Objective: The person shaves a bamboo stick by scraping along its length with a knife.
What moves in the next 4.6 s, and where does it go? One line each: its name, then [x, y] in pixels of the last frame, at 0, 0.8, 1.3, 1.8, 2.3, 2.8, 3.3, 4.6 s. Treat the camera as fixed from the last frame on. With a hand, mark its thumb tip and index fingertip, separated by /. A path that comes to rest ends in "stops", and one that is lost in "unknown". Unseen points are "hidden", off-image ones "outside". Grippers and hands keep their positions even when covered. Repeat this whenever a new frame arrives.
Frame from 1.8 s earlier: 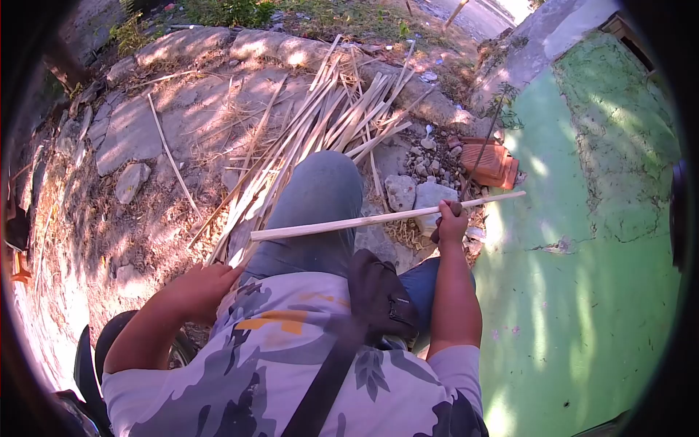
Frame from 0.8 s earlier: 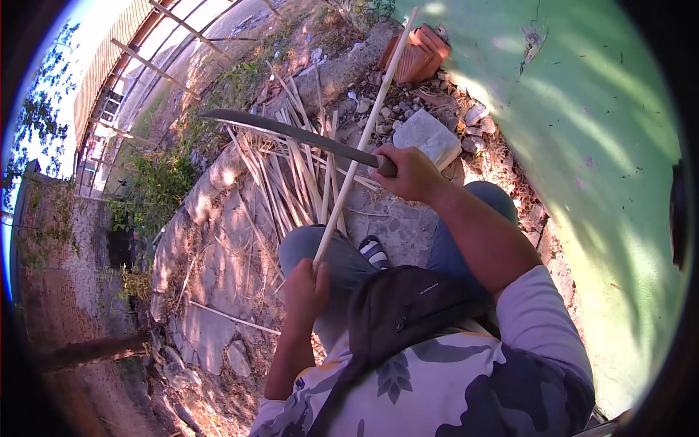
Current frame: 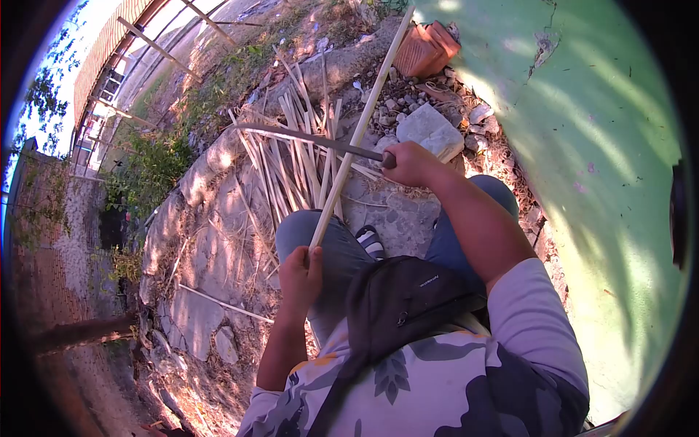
long pale bamboo stick: [362, 129] [366, 141] [357, 140] [353, 136] [364, 145] [362, 146] [353, 132] [363, 136]
long-bladed knife: [319, 141] [310, 203] [307, 188] [308, 177] [314, 180] [334, 125] [306, 181] [312, 187]
right hand: [387, 173]/[387, 165] [385, 198]/[386, 187] [383, 198]/[383, 190] [381, 195]/[383, 186] [387, 192]/[387, 185] [386, 170]/[393, 162] [380, 180]/[384, 166] [385, 200]/[383, 190]

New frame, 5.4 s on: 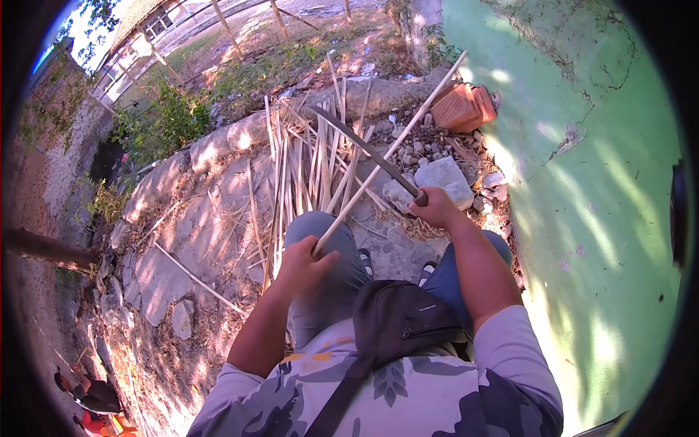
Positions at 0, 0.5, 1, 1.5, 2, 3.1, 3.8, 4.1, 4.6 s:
long pale bamboo stick: [390, 152] [385, 144] [393, 155] [396, 168] stops
long-bladed knife: [371, 152] [353, 168] [367, 155] [376, 144] [339, 198] stops
right hand: [409, 210]/[418, 207] [404, 212]/[411, 204] [410, 203]/[416, 198] [410, 201]/[416, 197] [404, 221]/[408, 212] stops

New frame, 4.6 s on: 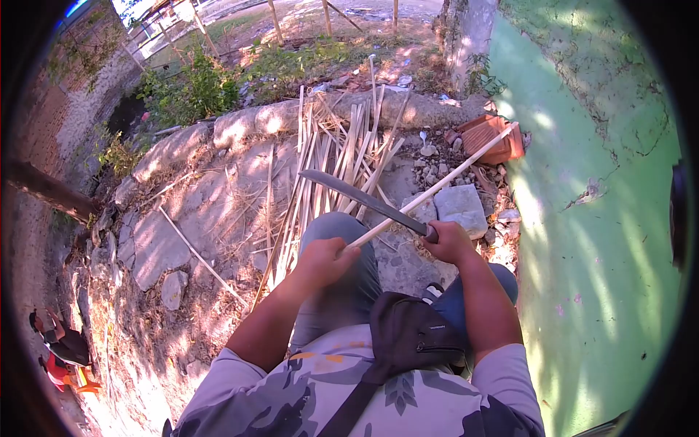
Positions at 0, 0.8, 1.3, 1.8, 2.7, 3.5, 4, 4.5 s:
long-bladed knife: [370, 202] [372, 200] [372, 202] [370, 202] [369, 203] [364, 206] [373, 188] [383, 179]

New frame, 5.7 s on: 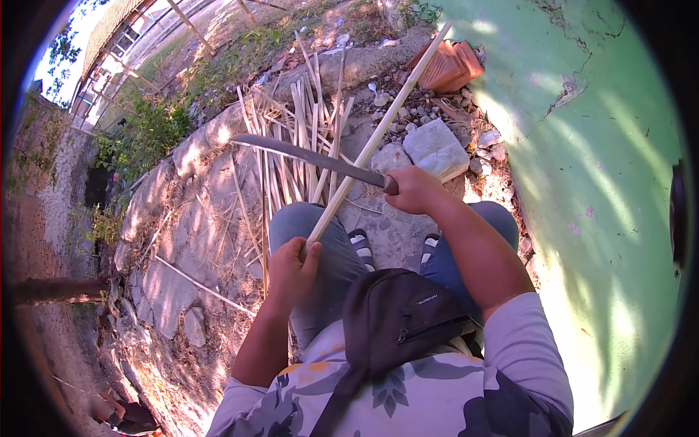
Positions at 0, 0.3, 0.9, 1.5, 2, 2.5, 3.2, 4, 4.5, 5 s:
long pale bamboo stick: [377, 135] [376, 136] [366, 119] [363, 109] [375, 128] [386, 144] [361, 125] [379, 150] [374, 141] [371, 146]
long-bladed knife: [317, 158] [348, 118] [343, 114] [307, 188] [306, 188] [313, 191] [346, 109] [317, 173] [322, 160] [329, 151]
right hand: [386, 198]/[390, 192] [398, 175]/[403, 173] [395, 172]/[402, 170] [378, 192]/[390, 176] [386, 189]/[392, 181] [390, 196]/[393, 187] [396, 172]/[402, 167] [390, 204]/[390, 195] [391, 198]/[393, 191] [391, 197]/[396, 190]

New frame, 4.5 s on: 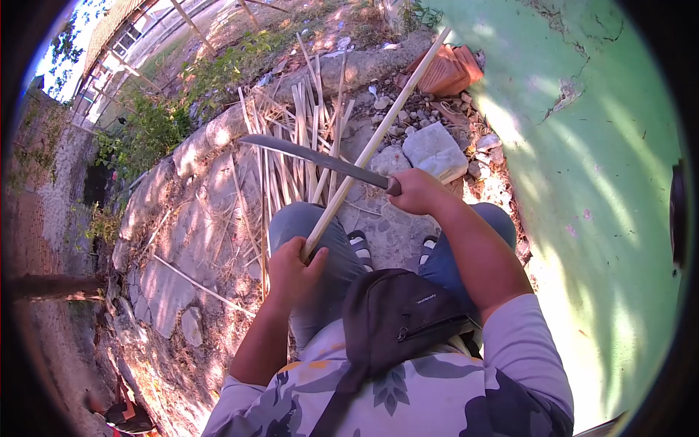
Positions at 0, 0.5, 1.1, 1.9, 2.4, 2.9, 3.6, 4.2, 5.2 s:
long-bladed knife: [323, 161] [330, 152] [306, 204] [307, 205] [297, 209] [305, 208] [300, 197] [303, 214] [304, 206]
right hand: [391, 199]/[393, 192] [391, 198]/[395, 191] [384, 213]/[382, 207] [387, 213]/[383, 208] [377, 218]/[375, 211] [386, 209]/[383, 203] [381, 210]/[381, 205] [384, 213]/[382, 206] [385, 205]/[385, 198]

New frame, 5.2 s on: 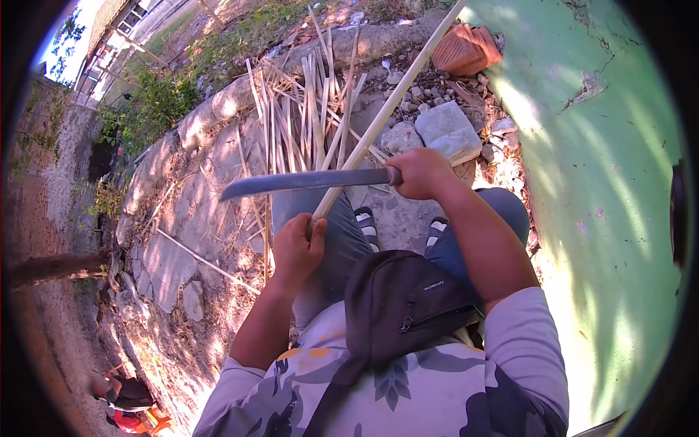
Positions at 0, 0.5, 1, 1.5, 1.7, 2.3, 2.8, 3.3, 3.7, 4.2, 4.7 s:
long-bladed knife: [310, 179] [325, 146] [333, 126] [335, 115] [318, 140] [320, 155] [326, 144] [335, 121] [381, 77] [327, 155] [315, 188]
right hand: [397, 183]/[396, 175] [406, 178]/[403, 173] [408, 167]/[408, 161] [409, 161]/[412, 154] [400, 174]/[402, 166] [407, 179]/[407, 169] [410, 173]/[410, 165] [412, 169]/[412, 160] [432, 144]/[432, 140] [414, 171]/[411, 163] [401, 184]/[403, 173]

